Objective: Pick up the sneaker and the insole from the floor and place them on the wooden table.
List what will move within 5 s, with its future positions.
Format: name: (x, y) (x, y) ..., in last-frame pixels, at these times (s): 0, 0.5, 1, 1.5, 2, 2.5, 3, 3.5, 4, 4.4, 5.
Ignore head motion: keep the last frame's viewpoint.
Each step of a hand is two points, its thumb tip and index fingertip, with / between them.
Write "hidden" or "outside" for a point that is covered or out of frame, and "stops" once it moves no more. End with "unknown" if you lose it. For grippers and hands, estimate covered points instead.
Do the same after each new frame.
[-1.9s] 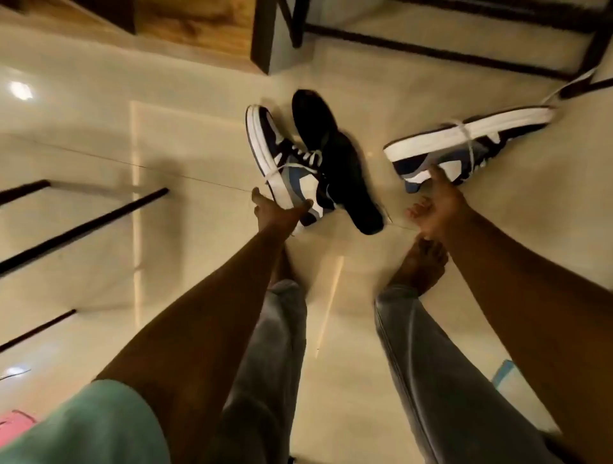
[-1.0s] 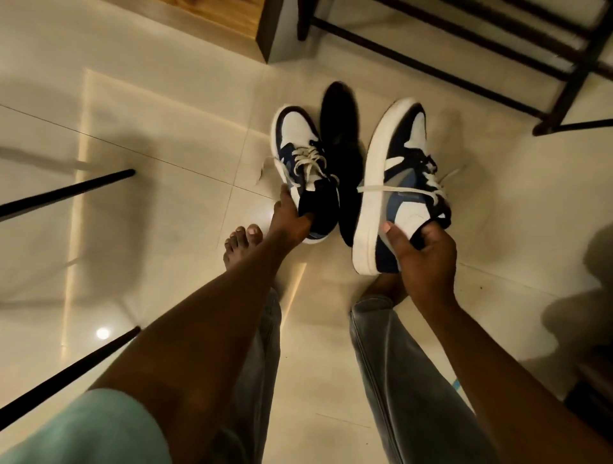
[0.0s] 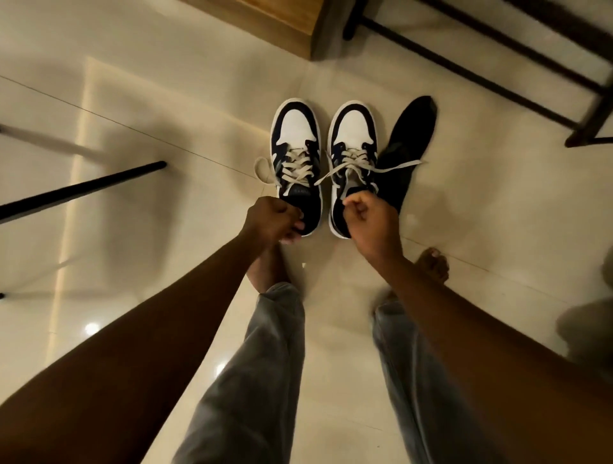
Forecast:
navy and white sneaker: (352, 165) (354, 167) (354, 173) (360, 231) hidden hidden hidden hidden hidden hidden hidden
navy and white sneaker: (296, 165) (298, 159) (299, 161) (222, 168) hidden hidden hidden hidden hidden hidden hidden
black insole: (412, 132) (419, 135) (435, 147) (606, 230) hidden hidden hidden hidden hidden hidden hidden
black insole: (394, 180) (385, 198) (399, 215) (498, 351) hidden hidden hidden hidden hidden hidden hidden
left hand: (297, 215)/(299, 220) (339, 211)/(319, 212) (326, 210)/(310, 208) (277, 299)/(249, 315) unknown
right hand: (357, 207)/(353, 205) (385, 185)/(391, 185) (402, 198)/(404, 206) (470, 277)/(505, 307) unknown

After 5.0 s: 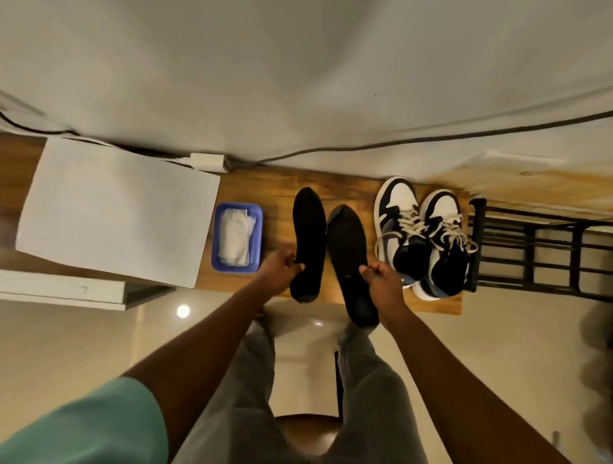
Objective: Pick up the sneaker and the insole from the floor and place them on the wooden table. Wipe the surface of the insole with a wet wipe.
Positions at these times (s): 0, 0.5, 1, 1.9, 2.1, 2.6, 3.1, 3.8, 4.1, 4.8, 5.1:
black insole: (308, 244) (308, 232) (303, 245) stops
black insole: (351, 265) (334, 235) (330, 244) stops
white wet wipe: (237, 237) (237, 237) (237, 237) (237, 237) (237, 237) (237, 237) (228, 225) (233, 232) (246, 224) (306, 242) (349, 240)
left hand: (301, 268)/(300, 265) (307, 272)/(293, 242) (306, 270)/(293, 243) (310, 278)/(295, 247) (302, 280)/(296, 251) (189, 225)/(187, 217) (204, 225)/(202, 218) (206, 227)/(203, 220) (229, 244)/(215, 216) (302, 251)/(302, 241) (344, 245)/(345, 239)
right hand: (360, 267)/(364, 277) (338, 260)/(353, 238) (333, 269)/(353, 243) (329, 276)/(349, 249) (337, 263)/(356, 240) (226, 260)/(226, 255) (217, 255)/(218, 248) (225, 232)/(226, 238) (242, 223)/(241, 220) (324, 257)/(333, 230) (346, 257)/(347, 245)

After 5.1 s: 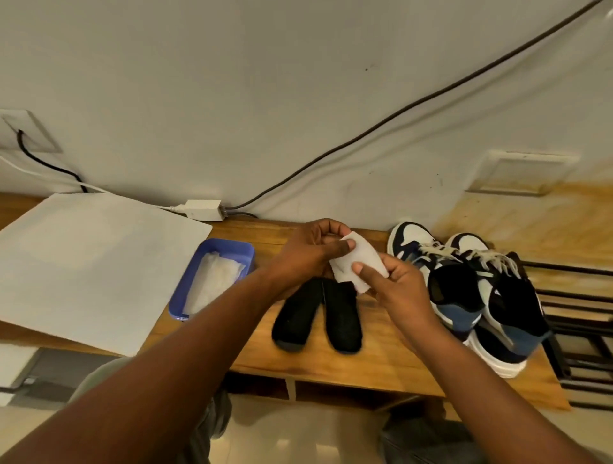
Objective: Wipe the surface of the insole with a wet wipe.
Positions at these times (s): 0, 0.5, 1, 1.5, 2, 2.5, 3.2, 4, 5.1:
black insole: (299, 313) (307, 279) (289, 251) (277, 264) stops
black insole: (342, 311) (342, 311) (342, 311) (335, 326) (331, 312) (329, 306) (327, 311) (325, 311) (324, 307)
white wet wipe: (358, 261) (346, 306) (342, 340) (343, 294) (335, 298) (305, 317) (333, 312) (356, 291) (287, 325)
left hand: (352, 242)/(352, 236) (321, 325)/(302, 275) (299, 283)/(281, 250) (320, 347)/(309, 343) (311, 353)/(310, 314) (299, 414)/(304, 337) (303, 410)/(306, 338) (299, 402)/(304, 334) (276, 433)/(282, 352)
right hand: (357, 265)/(356, 256) (351, 301)/(354, 306) (347, 336)/(348, 343) (352, 313)/(344, 300) (342, 307)/(334, 295) (319, 336)/(305, 314) (337, 333)/(328, 310) (360, 308)/(357, 287) (296, 344)/(282, 321)

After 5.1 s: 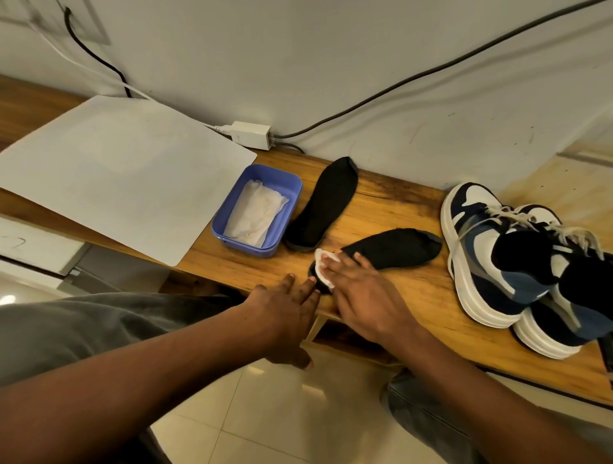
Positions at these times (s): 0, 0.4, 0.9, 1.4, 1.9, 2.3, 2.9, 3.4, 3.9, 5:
white wet wipe: (326, 267) (358, 247) (324, 275) (395, 243) (387, 253) (366, 255) (321, 270) (367, 268) (363, 266) (349, 255)
left hand: (310, 361)/(322, 290) (311, 361)/(322, 289) (304, 364)/(321, 290) (310, 360)/(322, 289) (310, 359)/(322, 290) (310, 359)/(322, 290) (307, 361)/(323, 290) (311, 356)/(322, 291) (315, 356)/(319, 298) (339, 336)/(353, 277)
right hand: (339, 284)/(325, 260) (360, 267)/(356, 241) (333, 292)/(322, 267) (397, 261)/(390, 238) (391, 268)/(388, 250) (372, 271)/(366, 249) (328, 292)/(313, 269) (383, 282)/(370, 261) (372, 287)/(364, 262) (357, 273)/(346, 248)

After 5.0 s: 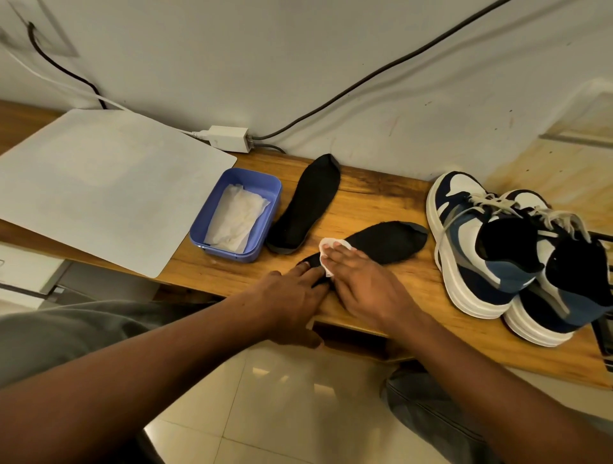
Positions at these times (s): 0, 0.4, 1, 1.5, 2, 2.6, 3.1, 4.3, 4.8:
black insole: (362, 249) (363, 249) (365, 249) (360, 252) (349, 254) (350, 254) (349, 253) (340, 257) (344, 256)
white wet wipe: (331, 254) (327, 256) (416, 212) (388, 235) (379, 251) (386, 249) (361, 253) (352, 243) (379, 234)
left hand: (323, 338)/(336, 277) (325, 336)/(338, 277) (345, 287)/(352, 246) (336, 317)/(349, 266) (336, 325)/(347, 270) (337, 324)/(347, 272) (338, 324)/(346, 271) (333, 331)/(345, 271) (333, 331)/(345, 271)
right hand: (340, 271)/(329, 247) (342, 272)/(329, 249) (423, 223)/(421, 203) (396, 248)/(391, 227) (382, 270)/(377, 246) (384, 272)/(381, 247) (372, 270)/(364, 246) (363, 254)/(356, 234) (390, 242)/(385, 224)

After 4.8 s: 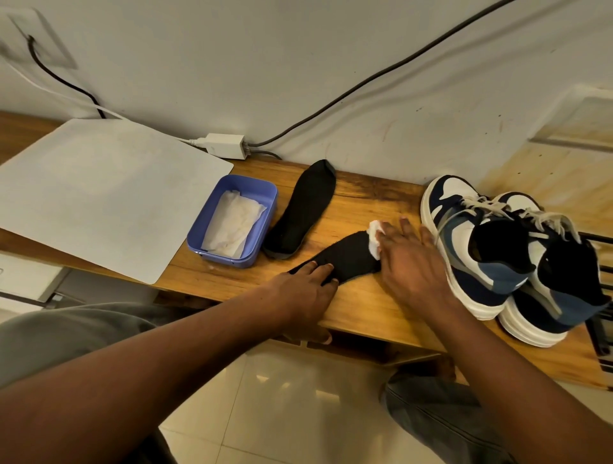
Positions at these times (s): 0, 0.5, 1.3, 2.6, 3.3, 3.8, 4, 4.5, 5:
black insole: (340, 260) (345, 259) (347, 254) (354, 257) (327, 276) (329, 275) (327, 274) (337, 272) (341, 271)
white wet wipe: (374, 238) (380, 244) (346, 267) (399, 232) (367, 250) (373, 247) (356, 264) (365, 279) (372, 279)
left hand: (330, 335)/(341, 275) (334, 331)/(343, 275) (334, 330)/(341, 277) (343, 299)/(348, 250) (338, 335)/(349, 283) (335, 340)/(349, 282) (340, 340)/(347, 289) stops
right hand: (385, 246)/(380, 228) (383, 267)/(381, 251) (357, 282)/(349, 275) (409, 239)/(403, 233) (374, 261)/(367, 252) (388, 266)/(374, 250) (365, 290)/(351, 274) (373, 301)/(361, 288) (386, 292)/(374, 282)

